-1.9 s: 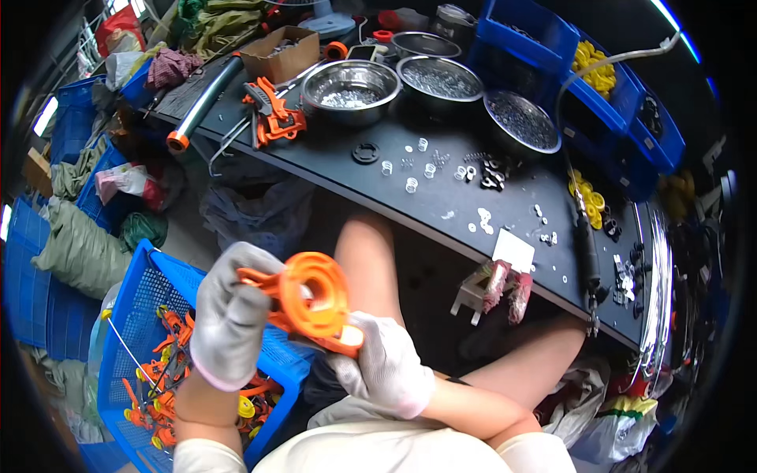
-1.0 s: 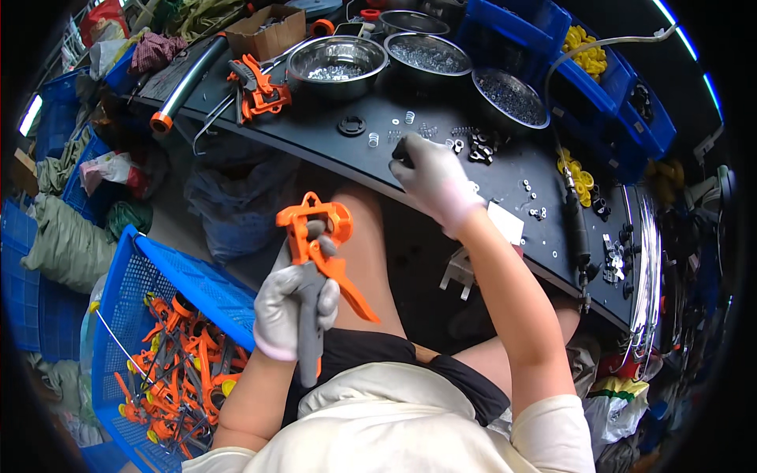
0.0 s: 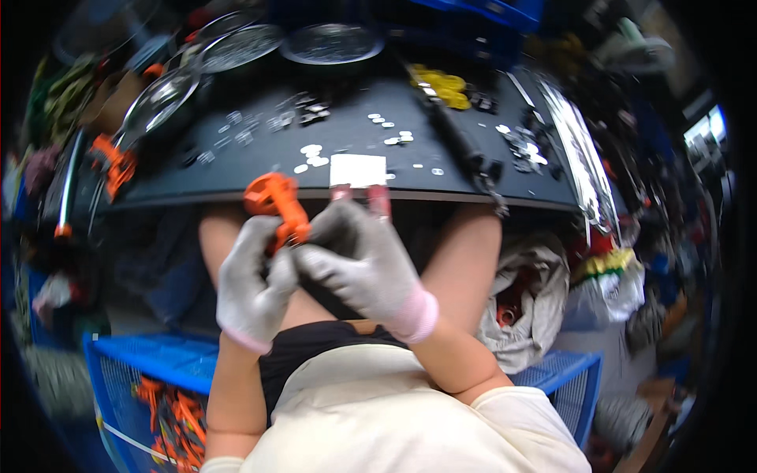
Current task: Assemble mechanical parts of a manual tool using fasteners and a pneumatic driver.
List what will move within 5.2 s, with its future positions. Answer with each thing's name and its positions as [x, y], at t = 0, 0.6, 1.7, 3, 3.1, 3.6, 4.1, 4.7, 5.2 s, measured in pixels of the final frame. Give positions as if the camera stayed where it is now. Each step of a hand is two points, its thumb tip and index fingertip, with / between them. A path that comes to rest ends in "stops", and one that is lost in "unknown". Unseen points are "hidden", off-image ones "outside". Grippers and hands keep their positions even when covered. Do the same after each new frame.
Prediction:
orange and gray caulking gun handle: [279, 215] [295, 229] [293, 209] [248, 242] [246, 235] [266, 226] [316, 212] [280, 252] [244, 257]
short wide steel spring: [291, 241] [310, 250] [292, 231] hidden hidden hidden hidden hidden hidden
silver metal release plate: hidden hidden [319, 252] [259, 272] [258, 264] [282, 248] [340, 260] [295, 285] [256, 284]
small dark metal drive plate: hidden hidden hidden hidden hidden [308, 151] [313, 240] hidden hidden
left hand: [281, 253]/[287, 233] [296, 246]/[302, 245] [301, 243]/[298, 225] [284, 290]/[256, 247] [271, 282]/[255, 241] [295, 267]/[254, 209] [345, 271]/[328, 221] [296, 296]/[282, 238] [263, 294]/[242, 246]
right hand: [301, 254]/[309, 246] [527, 165]/[540, 160] [325, 245]/[326, 252] [315, 145]/[317, 140] [332, 110]/[331, 94] [320, 131]/[311, 131] [345, 243]/[335, 226] [553, 180]/[555, 176] [596, 202]/[604, 205]

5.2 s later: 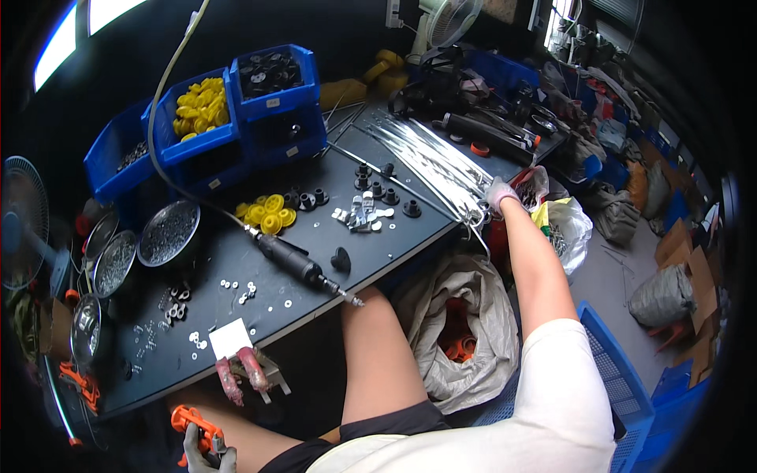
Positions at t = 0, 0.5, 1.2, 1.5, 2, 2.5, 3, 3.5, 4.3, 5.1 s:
orange and gray caulking gun handle: [199, 430] [195, 388] [193, 316] [152, 340] [144, 328] [156, 324] [160, 330] [131, 334] [144, 327] [138, 364]
silver metal release plate: [218, 446] [211, 408] [179, 368] [160, 339] [160, 336] [181, 339] [181, 338] [144, 337] [167, 340] [176, 385]
long hooked steel rod: hidden [508, 199] [584, 229] [299, 341] [310, 353] [317, 369] [296, 377] [276, 353] [293, 366] [231, 387]
left hand: [228, 451]/[193, 424] [224, 417]/[188, 377] [225, 372]/[188, 317] [171, 361]/[158, 320] [176, 358]/[137, 313] [194, 357]/[150, 318] [189, 354]/[153, 324] [157, 359]/[137, 322] [188, 372]/[141, 324] [190, 395]/[133, 362]
right hand: [485, 187]/[497, 182] [535, 219]/[528, 235] [578, 319]/[556, 313] [422, 389]/[377, 374] [434, 384]/[377, 373] [379, 406]/[349, 383] [354, 416]/[320, 385] [388, 392]/[335, 379] [385, 396]/[331, 381] [246, 402]/[230, 384]

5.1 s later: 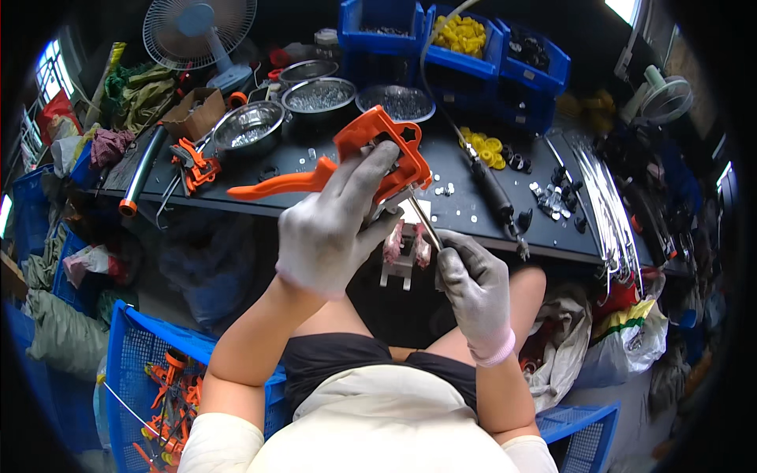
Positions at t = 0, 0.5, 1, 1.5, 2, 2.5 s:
orange and gray caulking gun handle: [373, 160] [322, 154] [378, 208] [376, 200] [396, 242] [392, 271]
silver metal release plate: [396, 199] [401, 207] [406, 217] [404, 201] hidden hidden
long hooked steel rod: [433, 235] [404, 310] [415, 276] [407, 255] hidden hidden
left hand: [385, 219]/[386, 151] [335, 234]/[361, 139] [390, 239]/[411, 151] [391, 207]/[406, 151] [387, 253]/[410, 215] [398, 292]/[406, 246]
right hand: [441, 253]/[428, 234] [400, 203]/[374, 205] [413, 218]/[388, 215] [406, 202]/[381, 210] [597, 288]/[595, 279] [530, 367]/[533, 367]

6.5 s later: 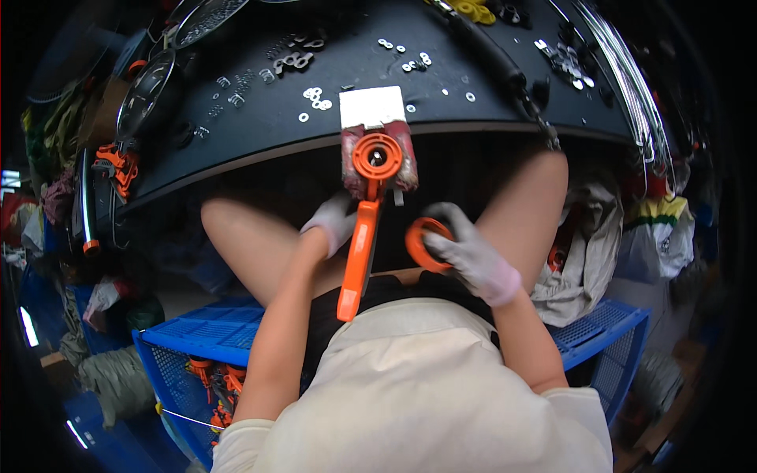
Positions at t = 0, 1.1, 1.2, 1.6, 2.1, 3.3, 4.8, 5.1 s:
orange and gray caulking gun handle: hidden [380, 190] [376, 193] [484, 241] hidden [682, 208] [399, 182] [386, 200]
silver metal release plate: hidden hidden hidden [449, 218] [673, 237] [616, 220] hidden hidden
long hooked steel rod: hidden hidden hidden [426, 214] [571, 242] [525, 249] hidden hidden
orange ring collar: [428, 245] [526, 52] [528, 52] [528, 52] [528, 52] [528, 52] [528, 52] [519, 49]
right hand: [422, 230]/[420, 212] [534, 28]/[536, 21] [552, 50]/[547, 35] [483, 273]/[472, 260] [613, 324]/[676, 306] [595, 215]/[663, 186] [400, 255]/[380, 218] [539, 67]/[533, 55]

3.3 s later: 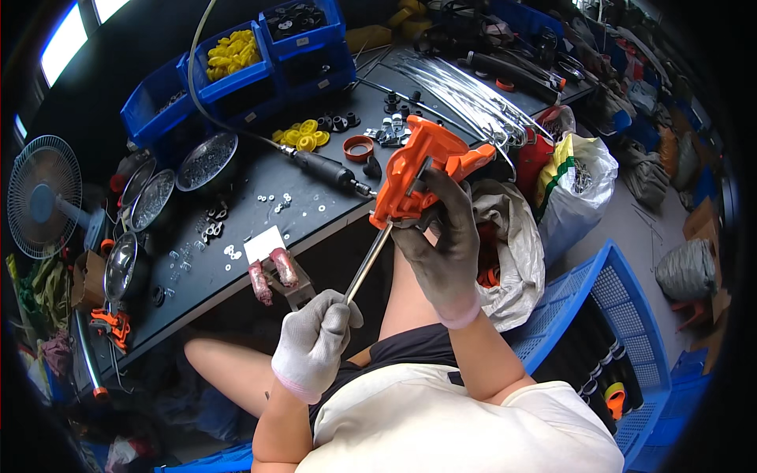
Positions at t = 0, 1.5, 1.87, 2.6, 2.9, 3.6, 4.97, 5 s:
orange and gray caulking gun handle: [420, 171] [273, 280] [286, 298] [275, 290] [275, 290] [275, 290] [270, 297] [272, 297]
orange ring collar: [358, 148] [358, 148] [351, 150] [421, 152] [387, 231] [320, 303] [313, 256] [314, 261]
black ring disc: [157, 296] [157, 296] [157, 296] hidden hidden hidden [307, 281] [307, 283]
long narrow steel spring: hidden hidden [194, 224] [194, 224] [194, 224] [266, 258] [289, 280] [290, 281]
left hand: [345, 299]/[354, 325] [268, 255]/[265, 240] [294, 299]/[270, 268] [156, 283]/[149, 278] [170, 236]/[168, 226] [256, 261]/[254, 247] [297, 302]/[259, 270] [300, 303]/[259, 268]
right hand: [386, 231]/[421, 170] [308, 328]/[280, 307] [365, 155]/[359, 148] [434, 168]/[433, 155] [391, 246]/[396, 236] [335, 314]/[331, 299] [279, 262]/[291, 261] [284, 269]/[295, 269]

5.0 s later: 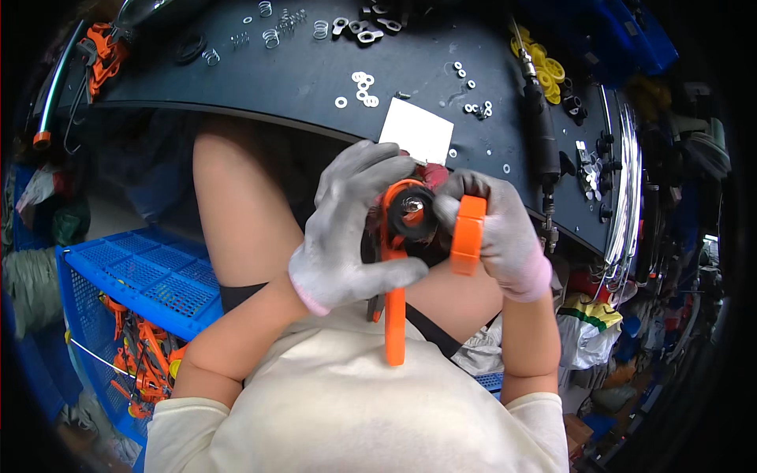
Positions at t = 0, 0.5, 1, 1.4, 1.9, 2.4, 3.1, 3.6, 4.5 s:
orange and gray caulking gun handle: [395, 239] [397, 244] [396, 253] [406, 252] [387, 248] [394, 237] [384, 239] [380, 249] [387, 243]
orange ring collar: [468, 235] [444, 293] [424, 209] [436, 205] [447, 201] [449, 183] [419, 186] [402, 188] [417, 187]
black ring disc: [413, 213] [407, 207] [410, 205] [402, 210] [357, 208] [367, 191] [404, 192] hidden hidden
long narrow steel spring: [412, 209] [409, 205] [409, 204] [406, 208] [378, 203] [386, 189] [404, 192] hidden hidden
black plastic plunger cap: [559, 173] [559, 173] [559, 173] [559, 173] [559, 173] [557, 157] [574, 126] [420, 186] [419, 192]
left hand: [404, 254]/[403, 169] [413, 241]/[412, 179] [422, 266]/[402, 153] [414, 258]/[423, 169] [389, 245]/[397, 166] [406, 226]/[398, 145] [418, 231]/[411, 148] [426, 235]/[425, 145] [433, 230]/[420, 154]
right hand: [431, 204]/[438, 214] [449, 298]/[453, 285] [429, 248]/[432, 231] [407, 308]/[414, 293] [388, 344]/[384, 304] [553, 162]/[557, 151] [557, 132]/[563, 108] [448, 209]/[426, 183] [488, 200]/[469, 175]

